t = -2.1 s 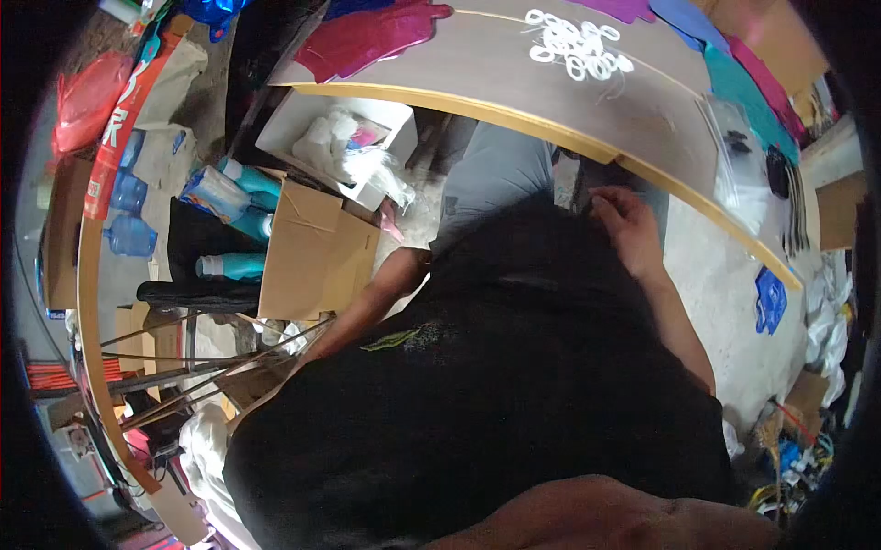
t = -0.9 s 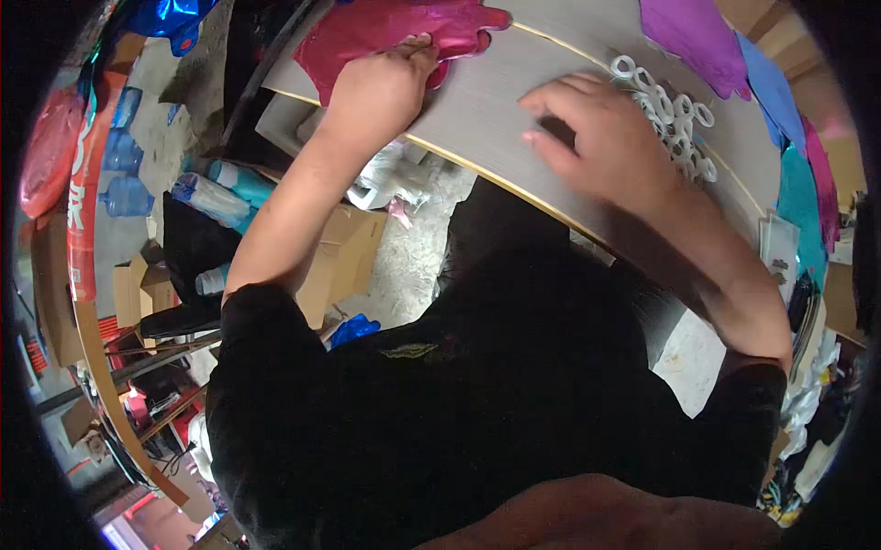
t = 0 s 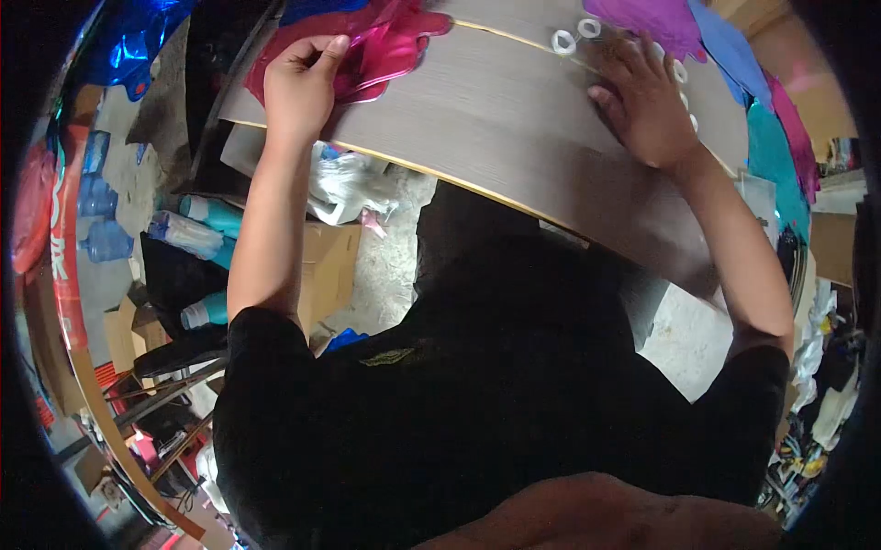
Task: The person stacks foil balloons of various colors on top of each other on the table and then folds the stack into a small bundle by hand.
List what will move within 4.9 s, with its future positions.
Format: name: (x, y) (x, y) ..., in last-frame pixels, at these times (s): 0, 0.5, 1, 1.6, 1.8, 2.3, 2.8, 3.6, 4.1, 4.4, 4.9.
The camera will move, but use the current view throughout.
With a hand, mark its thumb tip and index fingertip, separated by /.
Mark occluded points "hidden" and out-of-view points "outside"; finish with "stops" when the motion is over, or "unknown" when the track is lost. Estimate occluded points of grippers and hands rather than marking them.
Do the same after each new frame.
pinkish-red foil balloon: (369, 45) (351, 43) (343, 47) (276, 36) (242, 25) (210, 11) (306, 21) (541, 126) (523, 126) (528, 115) (538, 118)
dark blue foil balloon: (319, 7) (319, 7) (319, 7) (319, 7) (319, 7) (319, 7) (319, 7) (319, 7) (319, 7) (319, 7) outside
left hand: (342, 38)/(341, 42) (334, 31)/(331, 40) (328, 36)/(329, 45) (181, 23)/(186, 23) (157, 6)/(164, 4) unknown
right hand: (594, 95)/(588, 46) (398, 86)/(368, 49) (374, 97)/(359, 48) (382, 96)/(386, 44) (382, 97)/(388, 46) (384, 100)/(394, 50) (395, 101)/(393, 41) (574, 257)/(586, 188) (596, 246)/(608, 180) (591, 240)/(600, 173) (599, 240)/(613, 172)

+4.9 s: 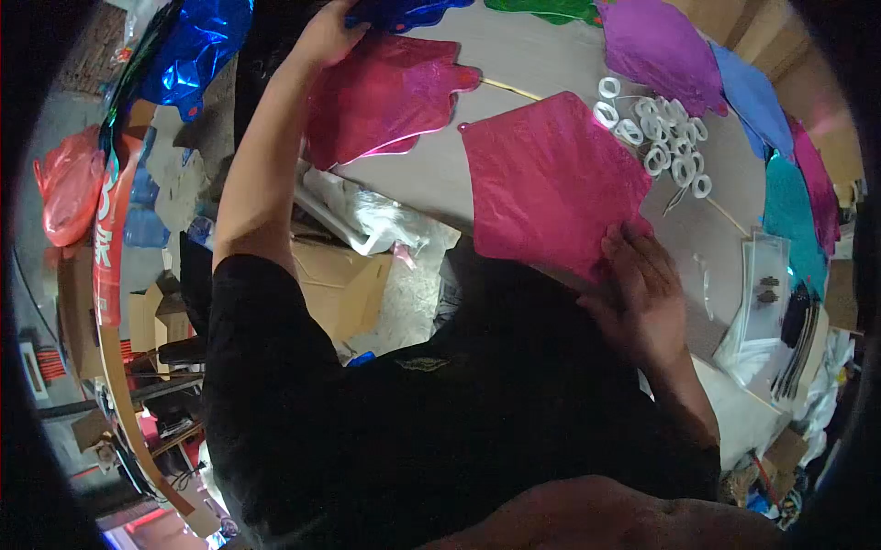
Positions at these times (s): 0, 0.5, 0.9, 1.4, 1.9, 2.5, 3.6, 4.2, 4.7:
dark blue foil balloon: (406, 11) (417, 11) (413, 10) (586, 120) (579, 142) (560, 171) (556, 182) stops
green foil balloon: (544, 8) (544, 8) (544, 8) hidden hidden hidden outside outside (562, 1)
left hand: (359, 19)/outside (386, 33)/(387, 12) (372, 5)/outside (561, 148)/(570, 115) (537, 201)/(557, 181) (537, 246)/(556, 232) (561, 13)/outside (552, 15)/(549, 11) outside
right hand: (597, 300)/(613, 239) (600, 295)/(613, 237) (603, 290)/(616, 234) (622, 179)/(634, 143) (648, 180)/(640, 180) (631, 226)/(650, 202) (647, 226)/(668, 224) (643, 103)/(652, 102) (586, 36)/(589, 8)

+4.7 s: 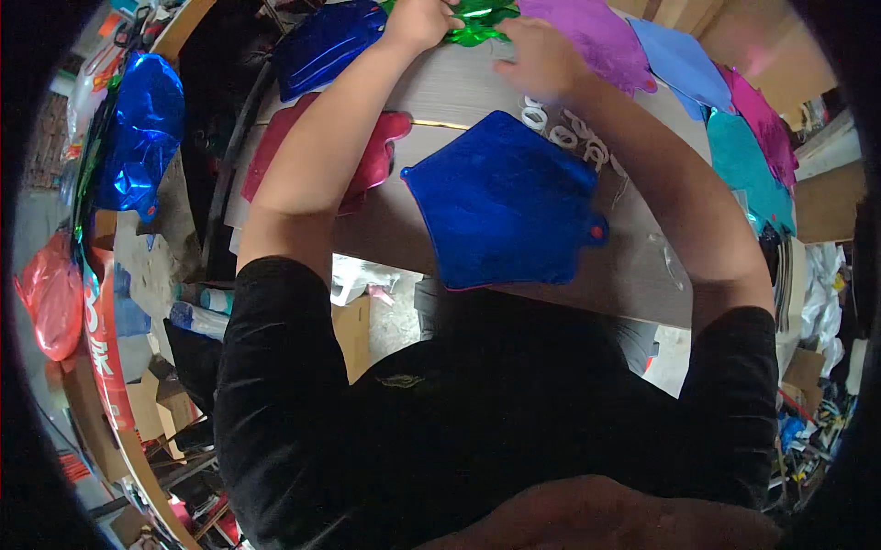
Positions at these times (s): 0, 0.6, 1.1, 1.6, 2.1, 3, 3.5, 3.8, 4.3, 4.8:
green foil balloon: (475, 19) (461, 23) (453, 23) (445, 28) (441, 31) (429, 18) (454, 71) (477, 130) (507, 178) (520, 198)
left hand: (450, 20)/(449, 9) (441, 21)/(438, 25) (444, 25)/(435, 27) (443, 23)/(433, 20) (446, 13)/(434, 18) outside outside (464, 201)/(476, 187) (489, 277)/(497, 265) (533, 211)/(519, 178)
right hand: (503, 54)/(502, 24) (483, 52)/(490, 22) (483, 39)/(477, 12) (477, 32)/(469, 15) (474, 33)/(465, 16) (501, 46)/(482, 30) (488, 26)/(488, 12) (565, 122)/(551, 109) (578, 211)/(600, 154) (583, 208)/(618, 171)

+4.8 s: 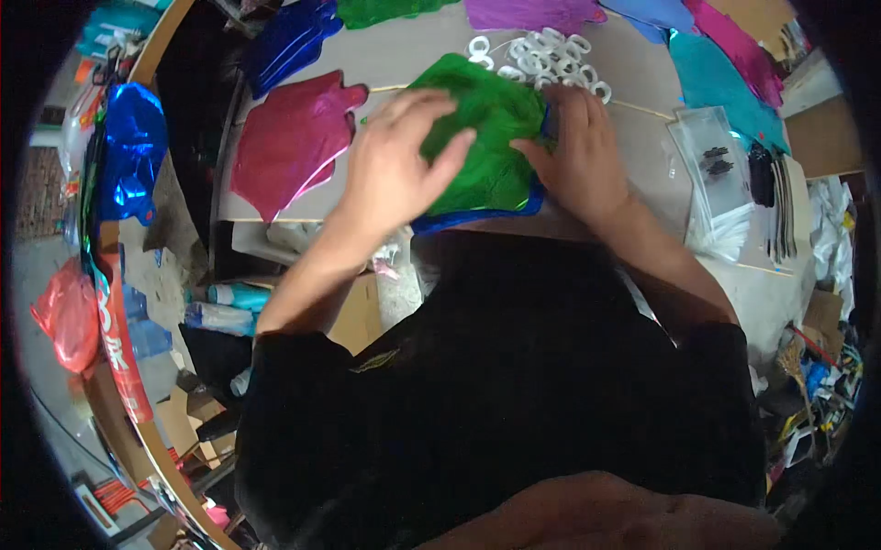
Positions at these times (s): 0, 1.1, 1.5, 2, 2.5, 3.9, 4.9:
green foil balloon: (479, 140) (460, 147) stops
light purple foil balloon: (530, 12) (548, 7) outside (564, 6) (525, 2) (457, 131) (547, 147)
light blue foil balloon: (650, 14) (650, 14) (650, 14) (650, 14) (650, 14) hidden outside
left hand: (467, 137)/(448, 110) (525, 23)/(524, 5) (523, 21)/(532, 11) (546, 2)/outside outside (482, 209)/(473, 181) (648, 25)/(648, 16)
right hand: (530, 133)/(552, 87) (547, 90)/(560, 50) (581, 27)/(588, 23) (582, 16)/(583, 11) (567, 34)/(563, 17) (541, 148)/(548, 120) (680, 122)/(698, 113)

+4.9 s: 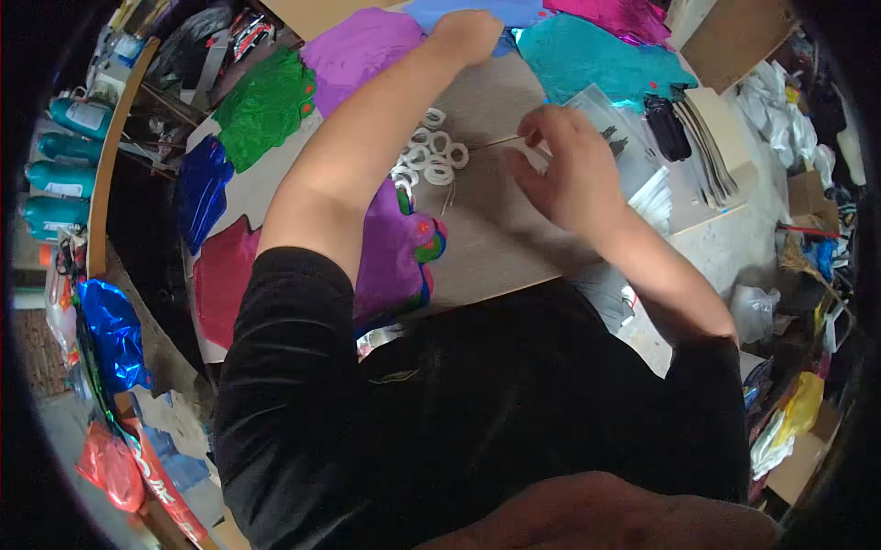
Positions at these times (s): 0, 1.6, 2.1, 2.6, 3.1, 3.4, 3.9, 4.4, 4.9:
light blue foil balloon: (475, 11) hidden (319, 201) (353, 246) (363, 243) (379, 271) stops
shiny magenta foil balloon: (613, 15) (613, 15) (613, 15) (613, 15) (613, 15) (613, 15) (634, 28) (620, 28) (637, 76)

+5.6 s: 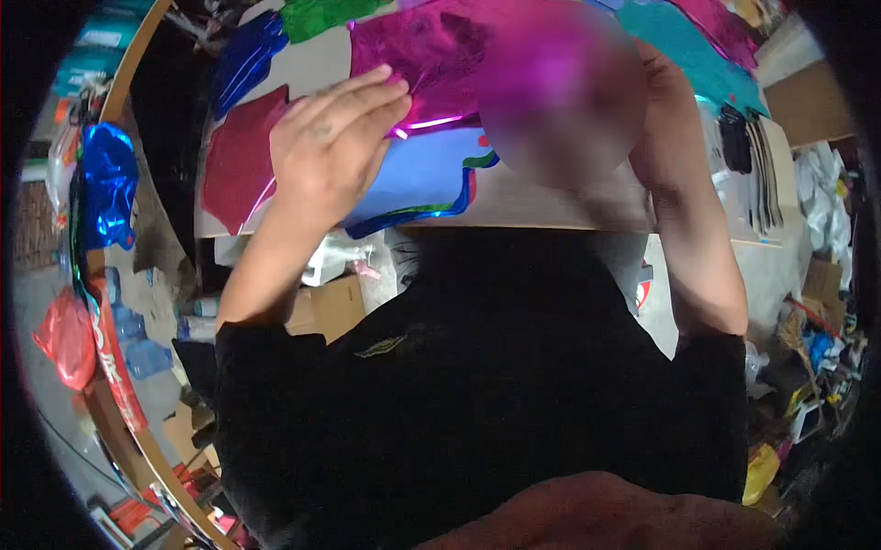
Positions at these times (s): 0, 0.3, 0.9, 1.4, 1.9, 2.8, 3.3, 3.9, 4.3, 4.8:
shiny magenta foil balloon: (447, 66) (402, 120) (395, 140) (446, 158) stops
teal foil balloon: (695, 58) (695, 58) (695, 58) (695, 58) (709, 83) (708, 70) (674, 45) (585, 66) (494, 101) (392, 157)
left hand: (392, 122)/(406, 102) (356, 190)/(365, 170) (383, 230)/(355, 158) (623, 67)/(641, 41) (671, 80)/(676, 53) (674, 59)/(665, 47) outside outside (461, 167)/(483, 149) (342, 221)/(346, 214)
right hand: (583, 61)/(579, 59) (490, 110)/(499, 80) (482, 146)/(494, 101) (636, 146)/(667, 121) (668, 186)/(703, 145) (701, 110)/(717, 93) (669, 81)/(697, 79) (686, 58)/(691, 63) (564, 101)/(592, 49) (452, 137)/(465, 93)

